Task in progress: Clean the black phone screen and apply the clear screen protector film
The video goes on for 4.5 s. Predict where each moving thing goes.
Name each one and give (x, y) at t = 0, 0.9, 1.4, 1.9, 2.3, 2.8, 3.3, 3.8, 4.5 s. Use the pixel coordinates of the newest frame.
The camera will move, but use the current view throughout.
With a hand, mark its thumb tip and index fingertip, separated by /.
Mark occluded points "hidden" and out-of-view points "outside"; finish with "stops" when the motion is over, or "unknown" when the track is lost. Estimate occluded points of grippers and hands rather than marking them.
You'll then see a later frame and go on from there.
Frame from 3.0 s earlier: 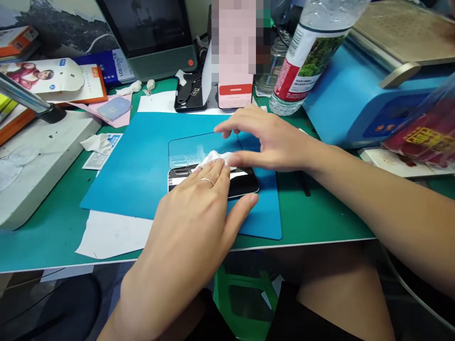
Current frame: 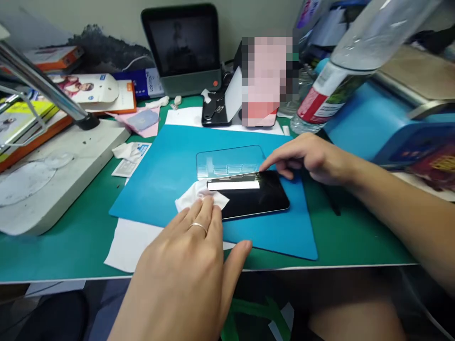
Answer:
white cleaning wipe: (200, 196) (248, 174) (194, 190) (219, 201) (264, 195) (273, 171) (211, 171) (192, 190) (225, 195)
left hand: (244, 244)/(226, 203) (296, 210)/(266, 178) (233, 239)/(214, 199) (272, 260)/(243, 218) (324, 254)/(293, 209) (316, 210)/(290, 180) (250, 200)/(230, 172) (217, 230)/(211, 196) (275, 244)/(252, 206)
right hand: (320, 156)/(262, 172) (339, 131)/(257, 168) (325, 136)/(254, 169) (314, 123)/(254, 169) (322, 132)/(258, 176) (344, 112)/(260, 161) (322, 120)/(255, 161) (262, 165)/(253, 165) (283, 200)/(255, 172)

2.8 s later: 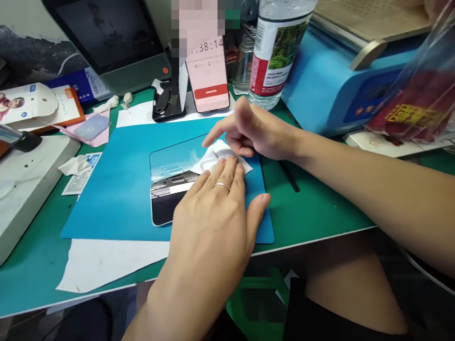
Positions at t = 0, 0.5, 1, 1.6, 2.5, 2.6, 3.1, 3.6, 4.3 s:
white cleaning wipe: (220, 157) (153, 172) (128, 199) (165, 196) (209, 163) (198, 162) (140, 181) (156, 198) (221, 162)
black smartphone with silver edge: (188, 194) (188, 194) (188, 194) (190, 190) (189, 191) (191, 190) (195, 186) (194, 187) (194, 191)
left hand: (264, 190)/(242, 162) (197, 193)/(179, 167) (158, 233)/(159, 198) (214, 236)/(202, 199) (252, 184)/(236, 164) (236, 182)/(223, 163) (166, 220)/(169, 186) (200, 250)/(186, 207) (269, 211)/(241, 171)
right hand: (238, 75)/(206, 149) (221, 91)/(209, 149) (198, 154)/(206, 154) (232, 186)/(211, 161) (237, 191)/(211, 162) (236, 191)/(211, 161) (233, 185)/(216, 164) (221, 180)/(219, 167) (239, 191)/(229, 169)

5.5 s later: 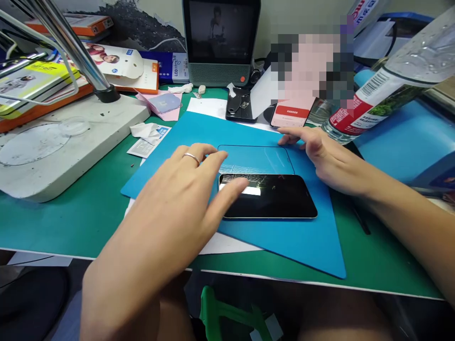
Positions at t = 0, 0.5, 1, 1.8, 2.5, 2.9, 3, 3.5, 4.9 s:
white cleaning wipe: (191, 185) (192, 168) stops
clear screen protector: (256, 160) (258, 157) (266, 158) (262, 192) (265, 194) (267, 196) stops
left hand: (243, 185)/(226, 158) (271, 202)/(234, 139) (245, 168)/(240, 135) (262, 211)/(248, 166) (252, 215)/(249, 167) (246, 214)/(248, 167) (246, 213)/(248, 168) (247, 213)/(247, 171) (248, 214)/(250, 176)
right hand: (308, 137)/(271, 132) (327, 114)/(276, 134) (317, 126)/(291, 129) (296, 218)/(269, 165) (297, 214)/(272, 169) (296, 216)/(270, 172) (296, 216)/(270, 173) (296, 217)/(268, 178) (295, 217)/(270, 177)

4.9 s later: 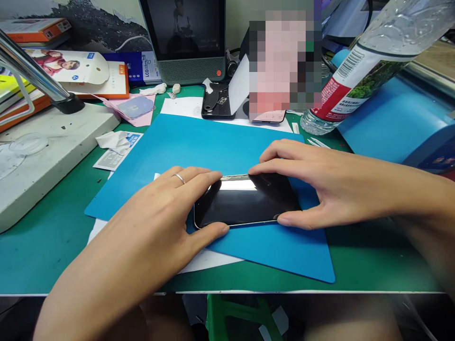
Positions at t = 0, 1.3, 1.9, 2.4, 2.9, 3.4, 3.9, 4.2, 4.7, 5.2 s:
white cleaning wipe: (157, 176) (157, 176) (157, 176) (170, 198) (200, 192) (226, 199) (277, 188) (234, 184) (205, 186) (214, 185)
left hand: (225, 220)/(224, 178) (220, 222)/(219, 171) (197, 214)/(198, 173) (171, 194)/(170, 207) (202, 192)/(197, 205) (232, 202)/(222, 213) (267, 181)/(265, 194) (232, 183)/(229, 194) (207, 182)/(204, 193) (217, 185)/(216, 195)
right hand: (277, 218)/(249, 176) (280, 219)/(252, 176) (277, 214)/(249, 174) (268, 156)/(251, 150) (265, 161)/(248, 154) (292, 145)/(259, 163) (319, 130)/(260, 161) (298, 147)/(249, 160) (278, 156)/(244, 162) (283, 151)/(246, 167)

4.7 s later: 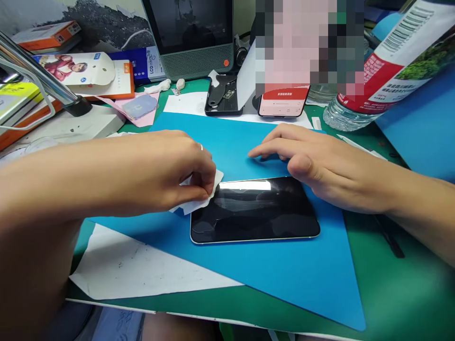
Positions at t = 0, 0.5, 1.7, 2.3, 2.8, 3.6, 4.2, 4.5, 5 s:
white cleaning wipe: (203, 194) (213, 194) (257, 191) (273, 203) (265, 189) (261, 181) (241, 224) (275, 246) (297, 221)
left hand: (205, 189)/(201, 202) (215, 193)/(214, 205) (258, 185)/(257, 198) (258, 193)/(255, 204) (257, 188)/(254, 194) (256, 174)/(257, 183) (233, 213)/(218, 221) (265, 238)/(248, 242) (293, 212)/(274, 214)
right hand: (289, 164)/(249, 165) (295, 158)/(251, 172) (307, 149)/(260, 174) (304, 152)/(254, 169) (322, 152)/(267, 175) (293, 149)/(283, 171) (313, 147)/(265, 168) (320, 151)/(266, 171) (336, 149)/(264, 174)

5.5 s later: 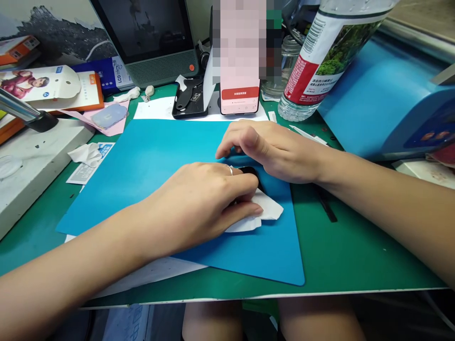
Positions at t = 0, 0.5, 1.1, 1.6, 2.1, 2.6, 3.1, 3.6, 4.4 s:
white cleaning wipe: (257, 210) (239, 196) (225, 197) (209, 187) (230, 195) (211, 192) (223, 202) (206, 191) (192, 191)
left hand: (257, 203)/(240, 209) (238, 191)/(222, 199) (219, 188)/(205, 196) (215, 176)/(200, 184) (231, 187)/(215, 199) (216, 171)/(205, 181) (226, 187)/(213, 199) (210, 170)/(202, 179) (204, 182)/(181, 188)
right hand: (243, 128)/(221, 164) (239, 131)/(219, 163) (236, 132)/(216, 159) (235, 131)/(216, 159) (236, 130)/(214, 158) (230, 124)/(220, 160) (237, 128)/(216, 159) (238, 129)/(222, 161) (237, 225)/(212, 174)

